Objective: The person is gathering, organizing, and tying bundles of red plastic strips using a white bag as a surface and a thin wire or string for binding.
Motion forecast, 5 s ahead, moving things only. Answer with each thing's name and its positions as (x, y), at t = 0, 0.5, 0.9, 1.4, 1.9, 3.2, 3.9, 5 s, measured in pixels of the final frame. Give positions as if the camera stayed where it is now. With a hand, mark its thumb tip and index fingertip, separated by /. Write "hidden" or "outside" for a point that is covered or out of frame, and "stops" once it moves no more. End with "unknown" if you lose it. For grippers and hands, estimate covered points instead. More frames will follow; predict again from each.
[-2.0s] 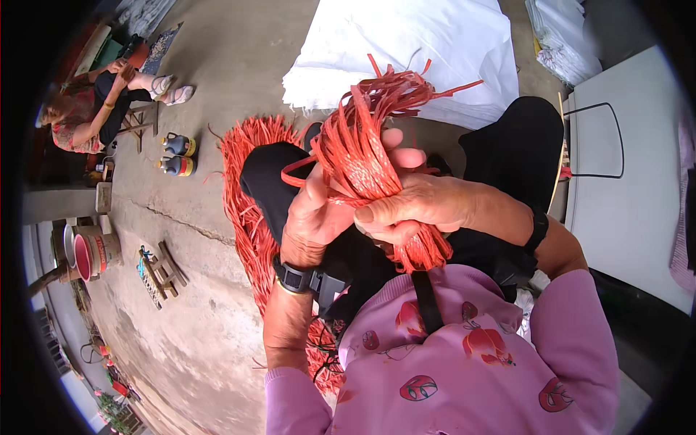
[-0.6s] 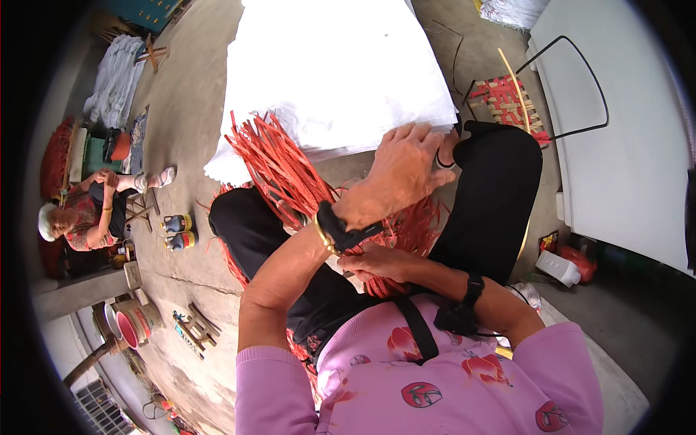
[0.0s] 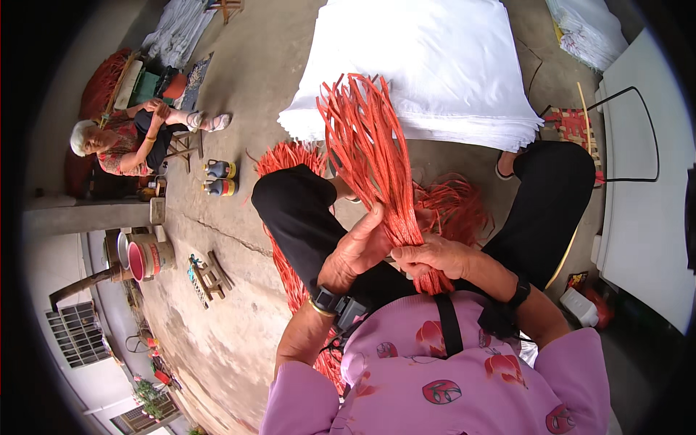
bundle of red plastic strips: (386, 185) (375, 139) (371, 146) (373, 158) (399, 166) (392, 176) (391, 154) (396, 166)
left hand: (380, 201)/(409, 200) (359, 77)/(372, 82) (338, 65)/(366, 76) (336, 41)/(344, 53) (321, 131)/(299, 120) (387, 154)/(414, 150) (376, 66)/(386, 71) (402, 68)/(385, 66)
right hand: (393, 249)/(413, 263) (391, 233)/(397, 243) (388, 235)/(402, 250) (391, 239)/(412, 256) (397, 225)/(413, 244) (388, 245)/(406, 267) (395, 233)/(412, 254) (388, 232)/(405, 252)

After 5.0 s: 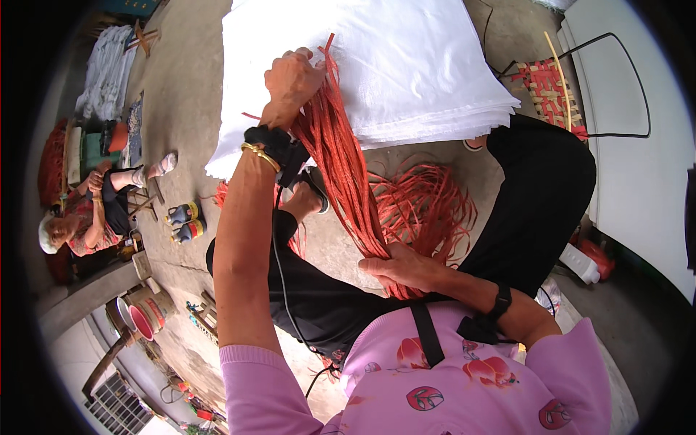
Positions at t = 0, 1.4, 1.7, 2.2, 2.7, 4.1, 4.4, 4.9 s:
left hand: (330, 60)/(310, 62) (342, 77)/(337, 80) (336, 72)/(338, 79) (328, 57)/(335, 68) (360, 59)/(351, 59) (331, 63)/(335, 59) (304, 64)/(299, 62) (304, 82)/(299, 86)

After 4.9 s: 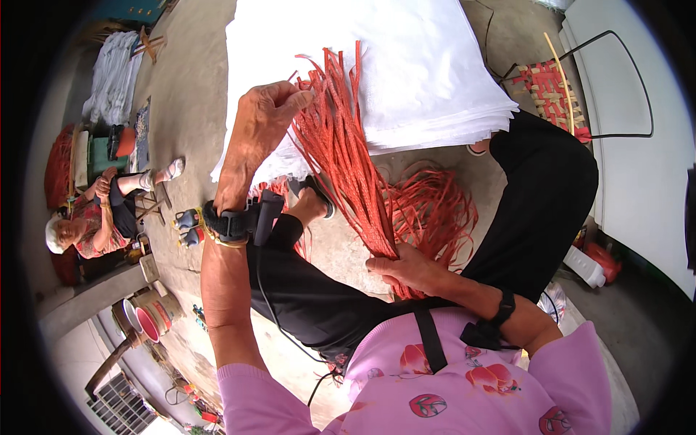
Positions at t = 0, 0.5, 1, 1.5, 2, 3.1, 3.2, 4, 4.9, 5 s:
bundle of red plastic strips: (353, 183) (362, 183) (361, 185) (360, 185) (372, 179) (318, 200) (317, 199) (343, 164) (376, 212) (382, 217)
left hand: (305, 91)/(300, 95) (318, 74)/(319, 69) (334, 80)/(338, 70) (327, 74)/(332, 71) (259, 84)/(260, 113) (265, 128)/(284, 127) (259, 128)/(278, 127) (275, 84)/(297, 95) (349, 146)/(358, 173) (359, 140)/(361, 171)
right hand: (367, 263)/(384, 275) (370, 261)/(387, 272) (369, 262)/(385, 273) (368, 264)/(385, 275) (375, 250)/(387, 262) (377, 290)/(395, 295) (379, 289)/(395, 292) (356, 192)/(370, 131) (377, 233)/(384, 229) (378, 232)/(386, 228)

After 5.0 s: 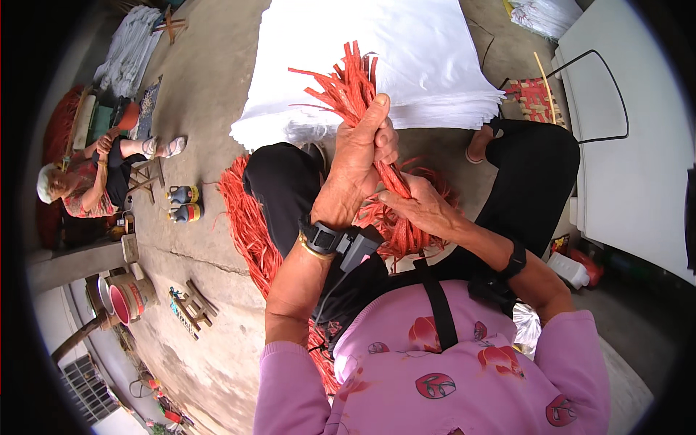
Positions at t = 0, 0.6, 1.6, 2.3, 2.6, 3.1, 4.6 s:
bundle of red plastic strips: (389, 174) (391, 141) (390, 134) (375, 145) (378, 150) (375, 149) (387, 144)
long metal needle: hidden hidden (454, 62) (431, 68) (428, 71) (433, 76) (412, 82)
left hand: (383, 98)/(380, 124) (361, 59)/(382, 77) (420, 109)/(399, 123) (364, 84)/(378, 69) (364, 86)/(383, 77) (363, 84)/(383, 87) (384, 101)/(410, 110)
right hand: (382, 194)/(388, 195) (389, 167)/(401, 171) (443, 28)/(413, 39) (412, 49)/(401, 58) (413, 51)/(401, 59) (418, 51)/(407, 62) (394, 81)/(397, 93)

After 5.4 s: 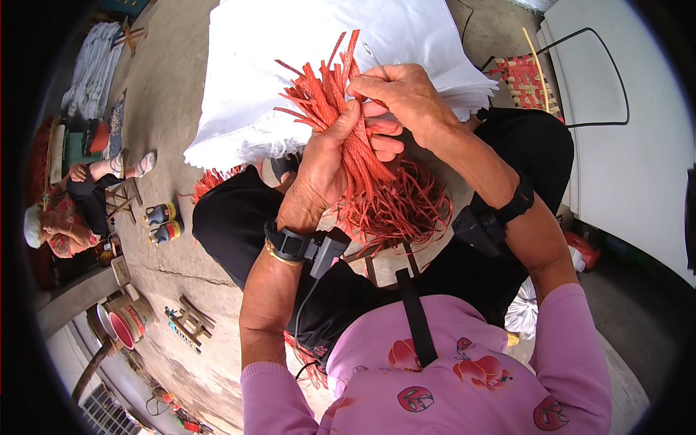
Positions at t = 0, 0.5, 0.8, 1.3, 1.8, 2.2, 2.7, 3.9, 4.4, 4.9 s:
bundle of red plastic strips: (359, 158) (334, 142) (372, 146) (356, 134) (345, 143) (300, 154) (368, 168) (311, 149) (372, 161) (350, 157)
long metal needle: (384, 74) (381, 78) (380, 81) (400, 63) (393, 100) (399, 91) (411, 76) hidden (419, 81) (410, 87)
left hand: (348, 99)/(385, 112) (308, 92)/(338, 88) (358, 93)/(370, 87) (331, 85)/(352, 81) (312, 86)/(336, 90) (243, 96)/(261, 109) (388, 138)/(392, 134) (279, 90)/(302, 97) (370, 103)/(394, 112) (328, 98)/(354, 96)
right hand: (354, 81)/(356, 94) (418, 42)/(408, 64) (367, 81)/(370, 78) (364, 76)/(366, 73) (395, 105)/(404, 104) (460, 121)/(464, 119) (378, 52)/(381, 70) (424, 142)/(432, 146) (396, 61)/(400, 75) (428, 78)/(429, 80)

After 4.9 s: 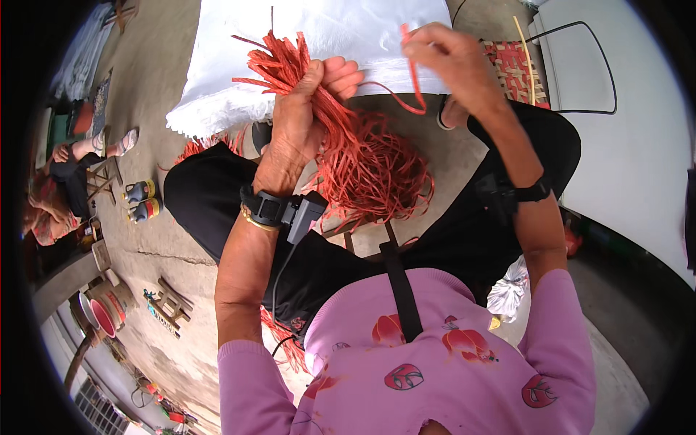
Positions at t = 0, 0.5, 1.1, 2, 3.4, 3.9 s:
bundle of red plastic strips: (332, 120) (362, 119) (277, 122) (337, 123) (327, 117) (325, 117)
long metal needle: (397, 50) (389, 56) (380, 47) (364, 33) (361, 37) (360, 49)
left hand: (313, 60)/(340, 61) (346, 60)/(370, 75) (203, 59)/(213, 73) (361, 73)/(358, 85) (340, 66)/(339, 58) (336, 63)/(339, 62)
right hand: (415, 43)/(416, 47) (360, 55)/(365, 60) (422, 121)/(428, 125) (330, 45)/(329, 41) (362, 49)/(367, 52) (368, 59)/(374, 58)

